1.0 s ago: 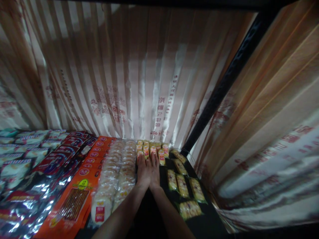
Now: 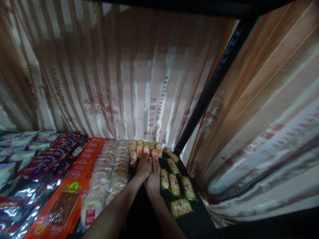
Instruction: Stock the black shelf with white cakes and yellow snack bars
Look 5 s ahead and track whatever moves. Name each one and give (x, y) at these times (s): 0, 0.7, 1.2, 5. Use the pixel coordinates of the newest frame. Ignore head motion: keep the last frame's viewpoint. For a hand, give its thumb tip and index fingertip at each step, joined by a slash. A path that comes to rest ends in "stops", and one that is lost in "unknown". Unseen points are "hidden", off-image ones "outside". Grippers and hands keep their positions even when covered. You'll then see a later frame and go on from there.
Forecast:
left hand: (150, 161)/(150, 156) (149, 160)/(151, 155) (140, 172)/(137, 166) outside
right hand: (148, 170)/(148, 159) (150, 165)/(149, 155) (151, 167)/(150, 156) outside

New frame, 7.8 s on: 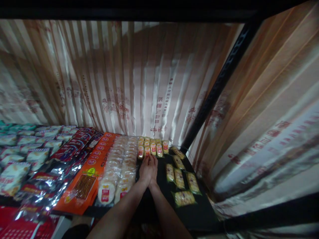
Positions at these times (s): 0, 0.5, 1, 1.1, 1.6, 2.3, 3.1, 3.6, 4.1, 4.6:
left hand: (152, 165)/(155, 156) (157, 166)/(156, 157) (150, 171)/(153, 165) (151, 176)/(154, 173) outside outside outside unknown

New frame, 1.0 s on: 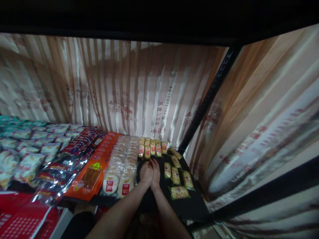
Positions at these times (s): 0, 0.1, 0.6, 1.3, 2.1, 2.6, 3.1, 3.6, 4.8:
yellow snack bar with red label: hidden hidden hidden hidden hidden outside outside (127, 236) (148, 183)
left hand: (150, 168)/(152, 163) (150, 171)/(153, 170) (141, 232)/(148, 230) outside outside unknown

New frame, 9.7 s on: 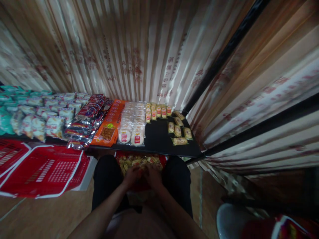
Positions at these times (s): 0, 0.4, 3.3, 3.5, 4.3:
yellow snack bar with red label: (143, 173) (145, 169) (149, 121) stops
left hand: (139, 170)/(142, 169) (142, 164)/(143, 163) unknown
right hand: (146, 173)/(145, 166) (147, 172)/(142, 160) (145, 130)/(144, 126) (150, 129)/(148, 125) (154, 141)/(152, 137)

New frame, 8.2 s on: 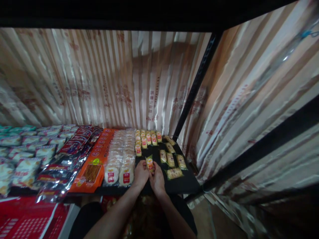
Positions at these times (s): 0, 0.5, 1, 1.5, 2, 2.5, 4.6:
yellow snack bar with red label: (150, 165) (149, 152) (146, 147) stops
left hand: (146, 168)/(148, 162) (148, 159)/(150, 155) (145, 160)/(143, 153) (144, 158)/(144, 153) (145, 158)/(145, 155) (145, 173)/(147, 171) (133, 211)/(130, 214)
right hand: (151, 170)/(152, 162) (150, 158)/(150, 152) (147, 153)/(148, 149) (146, 153)/(146, 151) (146, 157)/(146, 152) (147, 175)/(144, 168) (142, 220)/(136, 207)

